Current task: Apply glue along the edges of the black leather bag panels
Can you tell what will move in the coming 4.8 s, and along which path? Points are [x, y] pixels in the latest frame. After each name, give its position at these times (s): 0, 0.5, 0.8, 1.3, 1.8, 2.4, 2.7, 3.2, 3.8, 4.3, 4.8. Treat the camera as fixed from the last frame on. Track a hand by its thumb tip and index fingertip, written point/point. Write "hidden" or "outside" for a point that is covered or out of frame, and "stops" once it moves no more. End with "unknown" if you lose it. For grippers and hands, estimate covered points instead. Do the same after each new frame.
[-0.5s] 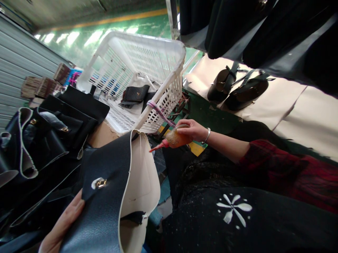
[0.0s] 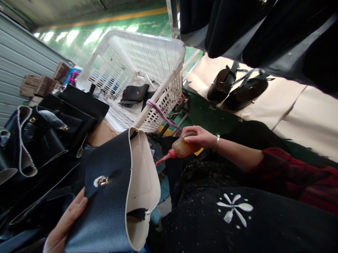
black leather bag body with gold clasp: hidden [115, 192] [116, 191] [120, 189] [123, 190] [121, 191] [121, 191] [120, 190] [119, 189] [90, 193] [131, 193]
glue squeeze bottle with red nozzle: [183, 148] [181, 148] [185, 155] [188, 160] [186, 156] [185, 155] [190, 165] [188, 153] [189, 168] [190, 149] [187, 142]
right hand: [182, 142]/[183, 139] [180, 142]/[181, 139] [185, 149]/[185, 147] [188, 156]/[187, 153] [186, 152]/[186, 149] [189, 156]/[187, 149] [194, 166]/[191, 160] [192, 151]/[191, 146] [192, 166]/[190, 161] [195, 144]/[193, 141] [190, 139]/[188, 134]

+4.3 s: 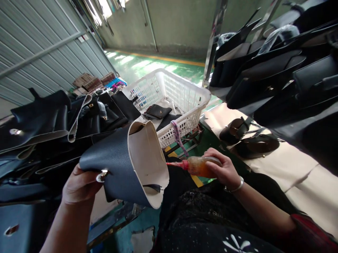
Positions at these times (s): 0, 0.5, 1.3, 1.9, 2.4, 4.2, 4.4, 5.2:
black leather bag body with gold clasp: [124, 163] [141, 182] [142, 180] [142, 179] [142, 178] hidden [129, 157] [131, 155]
glue squeeze bottle with red nozzle: [199, 166] [197, 159] [197, 170] [194, 173] [196, 179] [209, 167] [202, 160] [196, 163]
left hand: [104, 175]/[98, 162] [126, 181]/[127, 173] [128, 178]/[133, 168] [130, 176]/[135, 167] [131, 175]/[135, 166] unknown
right hand: [204, 163]/[202, 161] [201, 157]/[200, 154] [201, 166]/[198, 164] [197, 169]/[196, 167] [200, 177]/[199, 174] [216, 162]/[214, 160] [206, 157]/[206, 155] [200, 159]/[200, 159]

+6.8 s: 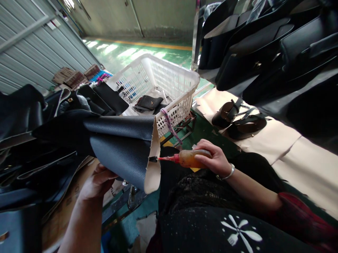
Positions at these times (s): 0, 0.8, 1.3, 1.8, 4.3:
black leather bag body with gold clasp: [119, 146] [117, 145] [117, 146] [118, 151] [113, 176]
glue squeeze bottle with red nozzle: [190, 158] [189, 160] [190, 164] [191, 159] [193, 182]
left hand: [118, 175]/[119, 169] [119, 174]/[121, 166] [119, 175]/[121, 167] [121, 178]/[120, 171] [115, 199]/[109, 193]
right hand: [194, 156]/[193, 154] [194, 159]/[193, 155] [194, 163]/[193, 158] [195, 160]/[195, 156] [194, 176]/[194, 174]

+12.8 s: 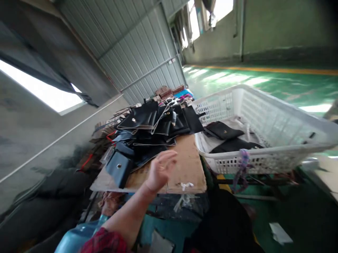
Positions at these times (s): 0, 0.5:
left hand: [175, 159]/[177, 154] [116, 175]/[115, 176]

